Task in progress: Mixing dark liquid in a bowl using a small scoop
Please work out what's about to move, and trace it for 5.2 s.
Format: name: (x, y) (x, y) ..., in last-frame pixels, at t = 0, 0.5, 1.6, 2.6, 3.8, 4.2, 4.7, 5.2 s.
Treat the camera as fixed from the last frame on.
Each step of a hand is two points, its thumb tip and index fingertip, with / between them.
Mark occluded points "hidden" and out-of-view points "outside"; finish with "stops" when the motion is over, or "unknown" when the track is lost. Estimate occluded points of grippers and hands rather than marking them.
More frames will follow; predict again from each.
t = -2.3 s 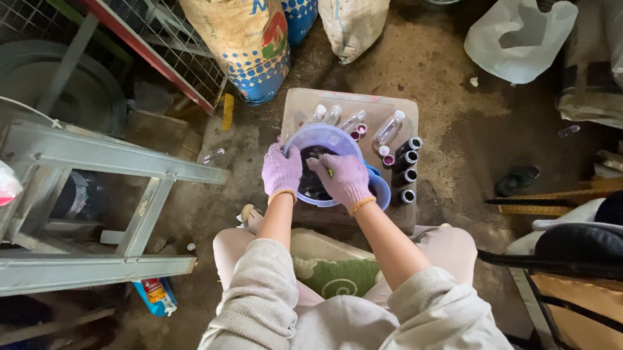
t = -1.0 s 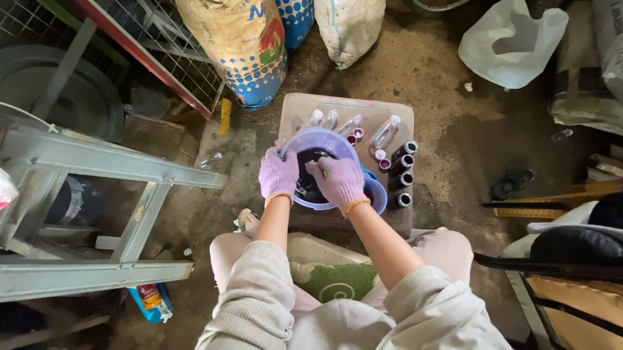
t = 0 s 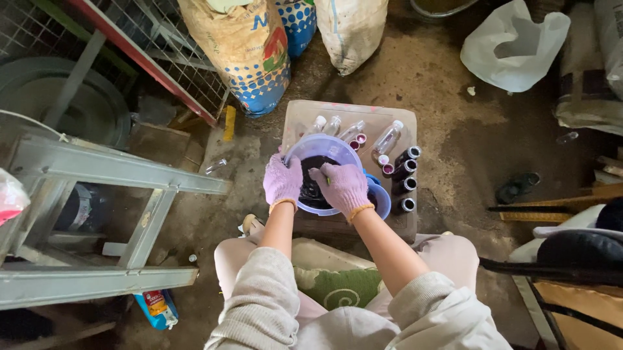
green plastic scoop: (327, 180) (326, 180) (325, 183) (325, 181) (344, 189) (389, 195) (422, 204) (403, 204)
left hand: (293, 156)/(287, 162) (293, 156)/(287, 160) (292, 157)/(288, 162) (291, 157)/(287, 162) (288, 158)/(283, 158) (285, 158)/(281, 160) (282, 162)/(278, 164) (279, 167)/(276, 170)
right hand: (314, 173)/(325, 179) (313, 175)/(325, 180) (311, 179)/(323, 184) (309, 177)/(323, 182) (372, 163)/(367, 170) (433, 174)/(425, 179) (453, 194)/(449, 198) (420, 209)/(420, 204)

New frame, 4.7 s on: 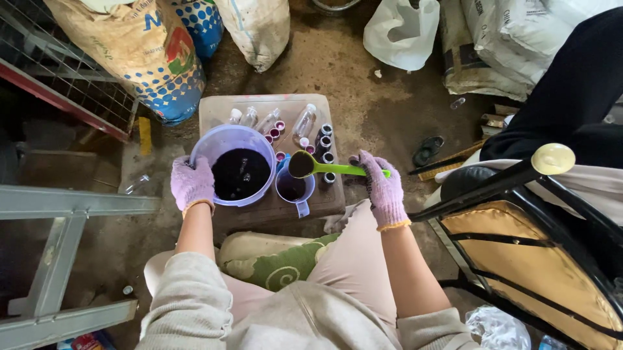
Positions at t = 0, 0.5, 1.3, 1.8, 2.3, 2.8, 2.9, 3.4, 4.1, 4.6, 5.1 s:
green plastic scoop: (332, 168) (318, 173) (304, 187) (300, 185) (295, 181) (300, 180) (302, 181) (291, 133) (227, 162) (236, 156) (239, 172)
left hand: (198, 159)/(195, 162) (194, 163)/(192, 168) (192, 166)/(189, 167) (194, 165)/(191, 165) (195, 165)/(192, 163) (197, 169)/(195, 163) (196, 170)/(194, 162) (197, 166)/(195, 154) (192, 143)/(190, 151) (214, 155)/(202, 154) (207, 153)/(202, 155)
right hand: (353, 153)/(353, 159) (332, 174)/(333, 170) (311, 180)/(313, 182) (306, 179)/(306, 180) (301, 188)/(301, 187) (317, 197)/(309, 191) (320, 196)/(314, 195) (321, 131)/(320, 114) (216, 156)/(219, 152) (225, 159)/(231, 155) (224, 175)/(243, 177)

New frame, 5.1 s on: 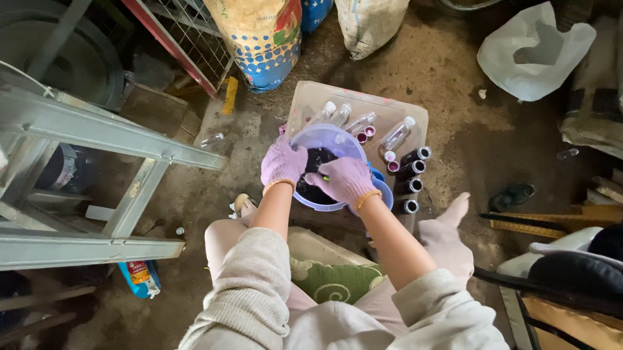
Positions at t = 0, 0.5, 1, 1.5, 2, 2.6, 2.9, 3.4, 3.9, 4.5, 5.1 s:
green plastic scoop: (325, 178) (326, 178) (335, 169) (333, 169) (330, 171) (321, 176) (326, 173) (323, 180) (321, 174) (328, 172) (327, 172)
right hand: (310, 178)/(326, 184) (311, 170)/(321, 167) (312, 160)/(324, 167) (314, 162)/(328, 167) (316, 166)/(324, 166) (310, 161)/(320, 164) (311, 170)/(318, 168) (317, 181)/(322, 176) (308, 172)/(316, 168) (314, 173)/(318, 173) (315, 175)/(316, 173)

